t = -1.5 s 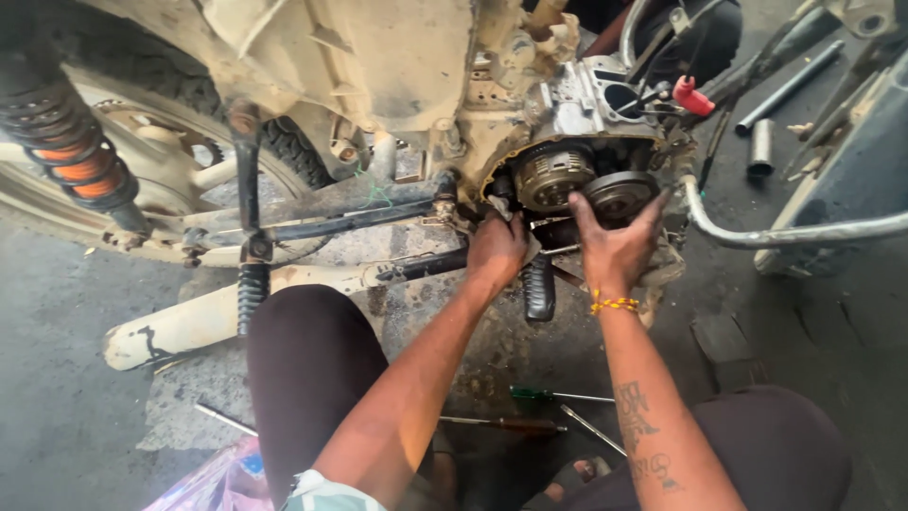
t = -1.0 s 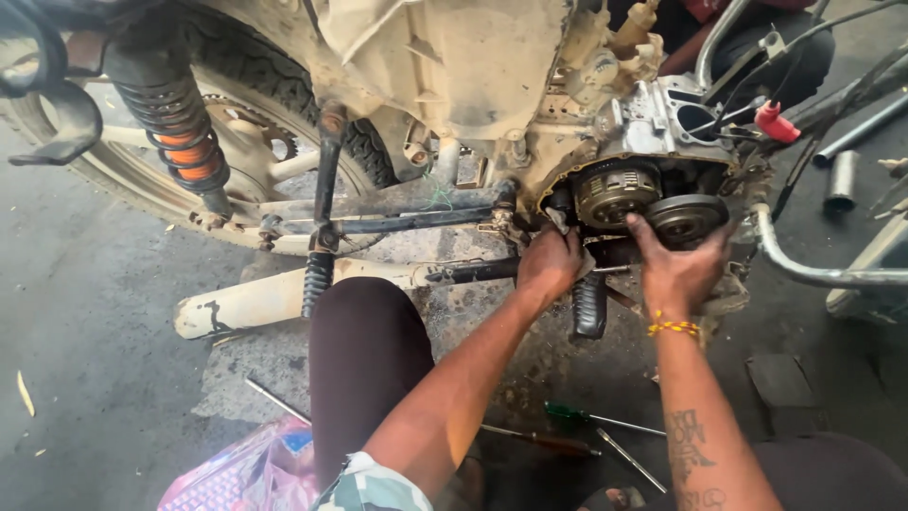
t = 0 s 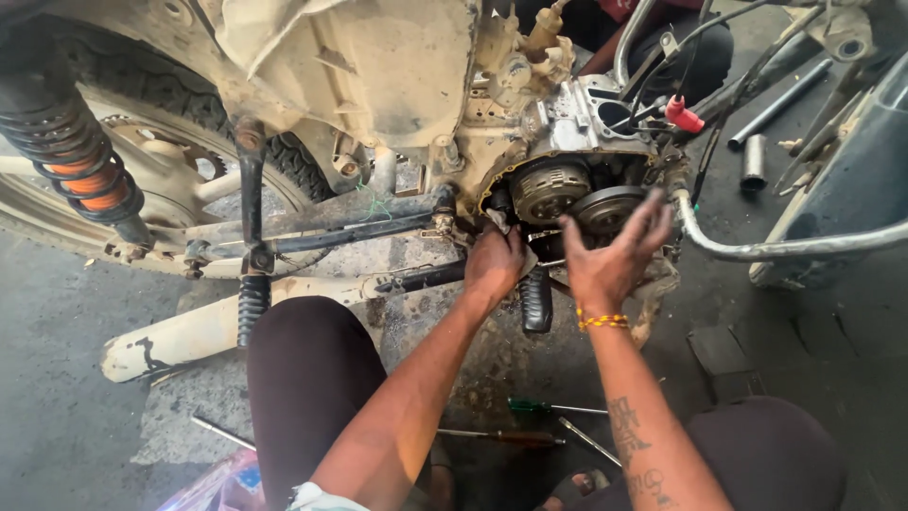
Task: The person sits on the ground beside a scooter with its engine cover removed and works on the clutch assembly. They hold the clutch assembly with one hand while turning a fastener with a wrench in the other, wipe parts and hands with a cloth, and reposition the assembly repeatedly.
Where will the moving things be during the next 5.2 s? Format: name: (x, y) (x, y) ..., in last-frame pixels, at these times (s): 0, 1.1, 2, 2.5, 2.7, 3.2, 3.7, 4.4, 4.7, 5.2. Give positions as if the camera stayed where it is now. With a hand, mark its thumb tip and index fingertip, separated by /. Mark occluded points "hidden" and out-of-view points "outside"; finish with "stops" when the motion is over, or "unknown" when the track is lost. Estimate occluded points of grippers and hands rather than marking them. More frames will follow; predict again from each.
right hand: (564, 217)/(667, 187) (600, 210)/(665, 216) (569, 223)/(671, 208) (561, 228)/(659, 192) (603, 219)/(617, 253) (581, 214)/(639, 228) (560, 232)/(667, 195) (559, 232)/(659, 193) (560, 234)/(658, 193) (604, 199)/(617, 207)

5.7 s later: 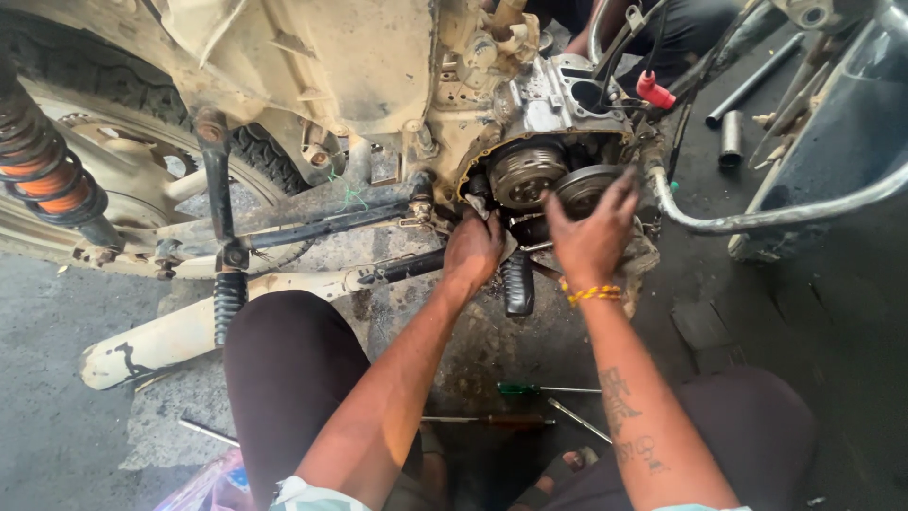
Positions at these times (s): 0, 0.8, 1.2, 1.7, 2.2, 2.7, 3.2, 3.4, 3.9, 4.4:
right hand: (545, 192)/(640, 164) (546, 214)/(640, 160) (637, 172)/(556, 212) (549, 207)/(643, 153) (603, 170)/(588, 201) (545, 204)/(641, 161) (546, 208)/(636, 158) (550, 189)/(614, 174) (548, 215)/(627, 156) (595, 166)/(595, 180)

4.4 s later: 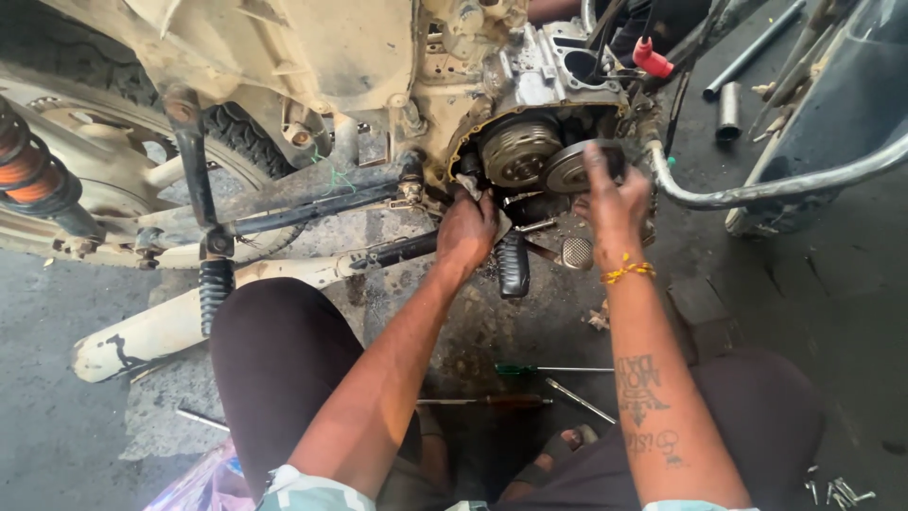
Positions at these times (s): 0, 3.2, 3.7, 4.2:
pink plastic bag of parts: (203, 485) outside outside outside
left hand: (490, 192)/(470, 201) outside outside outside
right hand: (591, 147)/(592, 161) outside/(247, 500) outside outside

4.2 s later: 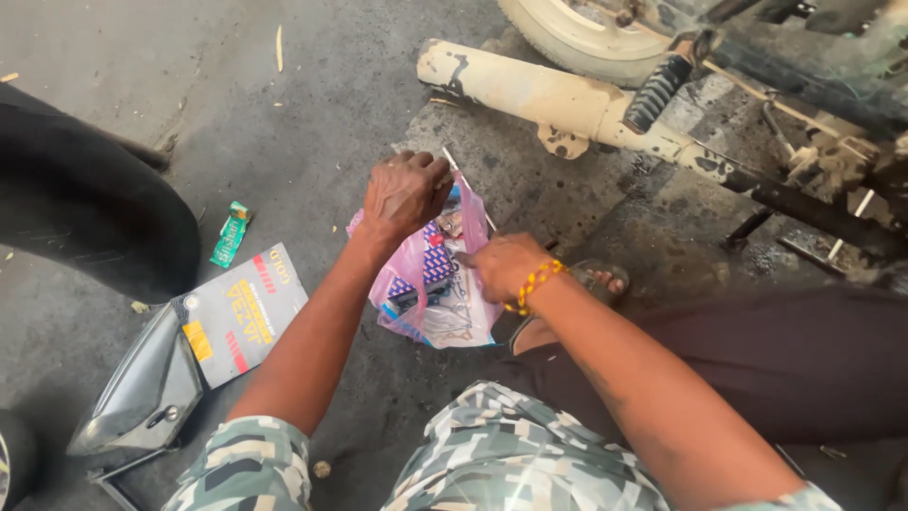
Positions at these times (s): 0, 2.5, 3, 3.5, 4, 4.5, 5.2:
pink plastic bag of parts: (430, 267) outside hidden outside outside outside outside

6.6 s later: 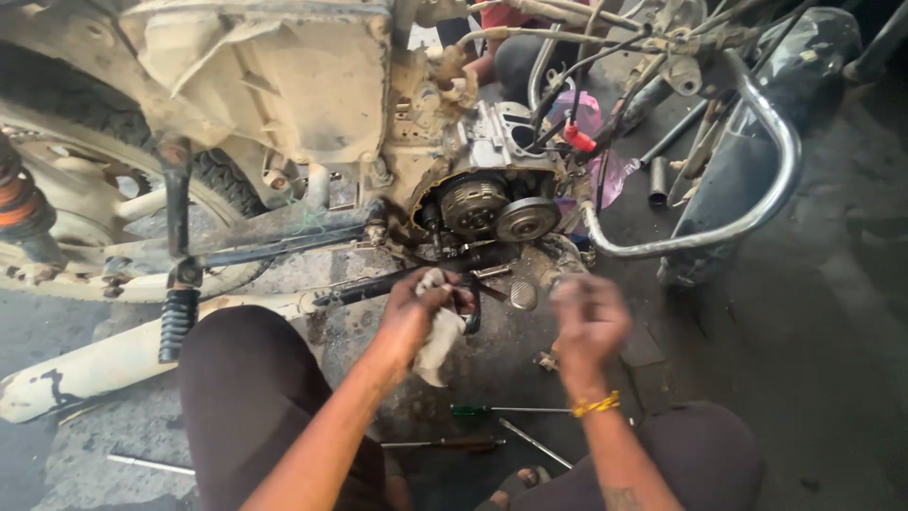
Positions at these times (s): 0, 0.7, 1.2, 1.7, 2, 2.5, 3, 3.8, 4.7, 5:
dirty white cloth rag: (438, 329) (456, 339) (456, 355) (475, 322) (459, 311) (491, 315) (496, 311) stops
left hand: (453, 297)/(463, 283) (455, 295)/(467, 305) (460, 291)/(476, 331) (479, 302)/(486, 307) (456, 284)/(462, 288) (489, 315)/(478, 302) stops
right hand: (570, 289)/(573, 280) (482, 312)/(482, 298) (468, 348)/(469, 290) (501, 317)/(505, 274) (464, 328)/(478, 270) (508, 223)/(552, 236) (488, 234)/(573, 205) (491, 235)/(577, 207) (487, 242)/(564, 205) (489, 227)/(572, 213)

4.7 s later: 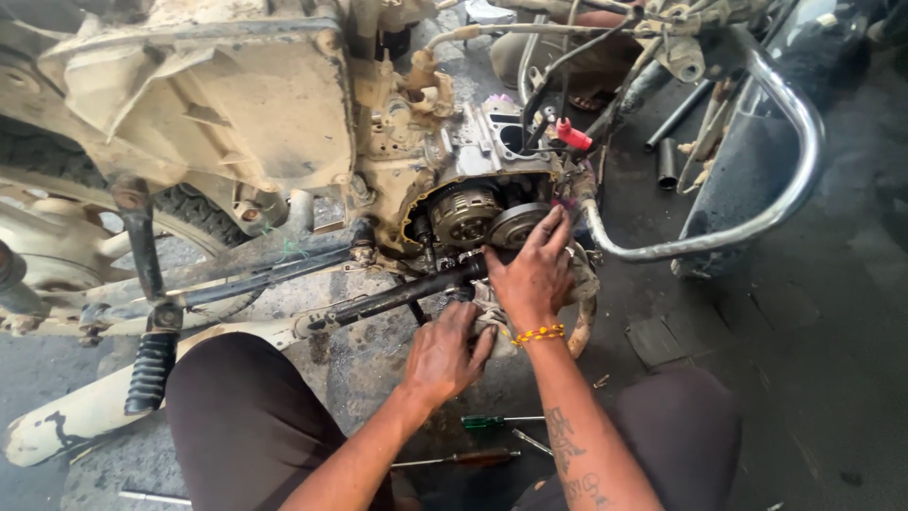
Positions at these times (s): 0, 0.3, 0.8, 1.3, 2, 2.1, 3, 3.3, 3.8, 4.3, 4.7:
right hand: (484, 248)/(562, 205) (485, 233)/(571, 212) (484, 243)/(570, 206) (485, 243)/(571, 208) (486, 239)/(576, 210) (489, 233)/(558, 225) (512, 214)/(588, 208) (483, 234)/(576, 196) (484, 239)/(565, 194) (488, 248)/(549, 187) (490, 246)/(540, 187)

